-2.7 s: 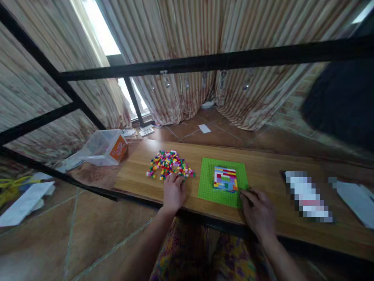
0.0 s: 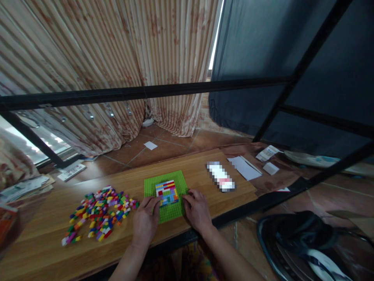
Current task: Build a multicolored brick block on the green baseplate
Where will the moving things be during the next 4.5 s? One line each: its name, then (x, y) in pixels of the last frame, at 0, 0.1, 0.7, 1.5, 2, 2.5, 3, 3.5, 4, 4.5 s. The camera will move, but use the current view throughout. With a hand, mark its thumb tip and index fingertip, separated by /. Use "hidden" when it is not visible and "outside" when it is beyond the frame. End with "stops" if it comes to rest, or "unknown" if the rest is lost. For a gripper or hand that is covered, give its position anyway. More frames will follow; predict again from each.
left hand: (158, 202)/(163, 199) (160, 202)/(163, 199) (165, 200)/(169, 198) (166, 203)/(168, 196) (165, 203)/(167, 199) (167, 203)/(170, 203) (156, 213)/(161, 204) (94, 254)/(99, 245) (76, 248)/(81, 239) (87, 239)/(94, 232)

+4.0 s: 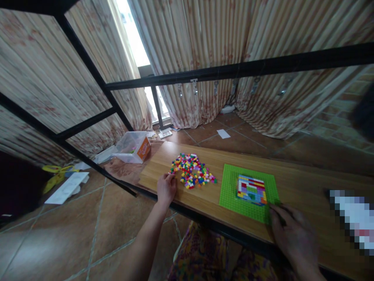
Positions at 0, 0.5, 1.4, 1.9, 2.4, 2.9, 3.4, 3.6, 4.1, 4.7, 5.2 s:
left hand: (173, 179)/(176, 176) (179, 178)/(182, 177) (202, 180)/(203, 182) (247, 196)/(254, 198) (248, 196)/(256, 186) (247, 194)/(255, 186) (251, 196)/(253, 198) (251, 196)/(253, 198) (253, 195)/(252, 199) (252, 196)/(257, 196) (254, 199)/(257, 195)
right hand: (272, 213)/(271, 207) (271, 212)/(271, 207) (272, 210)/(270, 205) (272, 209)/(269, 203) stops

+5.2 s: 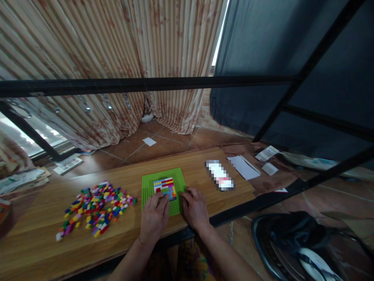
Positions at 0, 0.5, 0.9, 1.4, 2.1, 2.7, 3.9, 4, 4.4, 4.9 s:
dark green brick: hidden hidden hidden hidden hidden hidden (126, 210) (135, 208) (156, 206) (143, 211)
left hand: (167, 202)/(169, 197) (181, 200)/(173, 182) (181, 201)/(173, 183) (176, 214)/(169, 194) (56, 238)/(60, 230) (76, 220)/(75, 222) (129, 211)/(131, 203) (138, 209)/(141, 205) (155, 210)/(159, 206) (144, 212)/(146, 210)

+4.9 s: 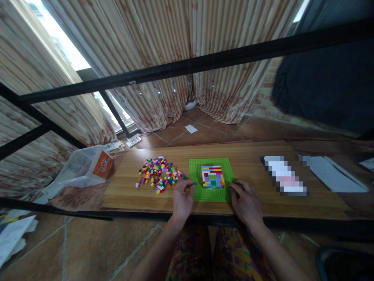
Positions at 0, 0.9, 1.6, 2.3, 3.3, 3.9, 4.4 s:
dark green brick: (193, 185) (179, 188) stops
small yellow brick: hidden hidden hidden hidden (195, 219) (182, 215) hidden
small purple brick: hidden hidden hidden hidden (199, 218) (185, 214) (157, 201)
small green brick: hidden hidden hidden hidden hidden (191, 212) (161, 199)
left hand: (193, 186)/(195, 185) (161, 194)/(163, 192) (158, 196)/(159, 193) (159, 192)/(158, 189) (200, 223)/(202, 215) (190, 215)/(191, 219) (161, 201)/(162, 202)
right hand: (233, 190)/(229, 186) (233, 191)/(231, 187) (233, 192)/(231, 187) (233, 191)/(231, 187) (204, 216)/(201, 214) (196, 210)/(193, 210) (179, 189)/(177, 190)

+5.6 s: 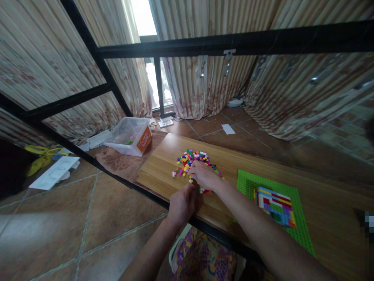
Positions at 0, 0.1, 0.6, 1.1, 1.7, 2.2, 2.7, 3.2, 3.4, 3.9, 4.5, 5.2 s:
small yellow brick: hidden hidden hidden hidden hidden hidden hidden hidden hidden hidden (266, 242) (291, 265)
small green brick: hidden hidden hidden hidden (265, 214) (270, 213) (275, 213) hidden hidden hidden hidden hidden
small yellow brick: hidden hidden hidden (210, 189) (277, 221) (272, 212) hidden hidden hidden hidden hidden hidden
left hand: (194, 193)/(197, 193) (196, 193)/(199, 192) (196, 193)/(199, 190) (195, 192)/(196, 188) (259, 218)/(263, 216) (261, 216)/(271, 213) (262, 219)/(273, 212) (261, 221)/(269, 211) (261, 222)/(271, 212) (258, 215)/(257, 207) (277, 252)/(270, 221) (294, 269)/(284, 260)
right hand: (192, 175)/(188, 179) (192, 176)/(190, 179) (195, 180)/(191, 182) (214, 191)/(208, 190) (281, 225)/(275, 221) (277, 213)/(275, 218) (289, 218)/(280, 225) (283, 227)/(272, 209) (279, 229)/(270, 210) (286, 232)/(274, 211) (279, 251)/(268, 239) (297, 267)/(282, 263)

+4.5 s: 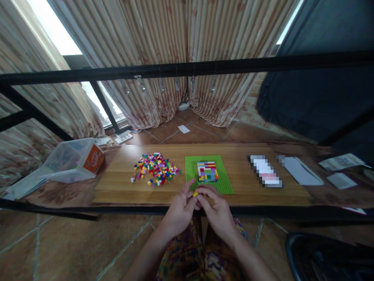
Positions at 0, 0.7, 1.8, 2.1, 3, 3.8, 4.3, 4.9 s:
small yellow brick: (195, 194) (203, 199) (203, 186) (202, 178) (201, 178) (201, 178) (201, 178) hidden
small purple brick: hidden (199, 198) hidden hidden hidden (189, 189) hidden hidden
left hand: (199, 197)/(198, 182) (203, 200)/(201, 199) (204, 190)/(205, 187) (202, 181)/(204, 177) (200, 181)/(198, 172) (180, 177)/(192, 180) (193, 188)/(196, 188) (201, 184)/(203, 177)
right hand: (199, 195)/(194, 192) (203, 197)/(201, 201) (208, 189)/(206, 191) (213, 186)/(212, 189) (205, 172)/(213, 164) (200, 189)/(195, 183) (200, 188)/(196, 188) (201, 176)/(200, 177)

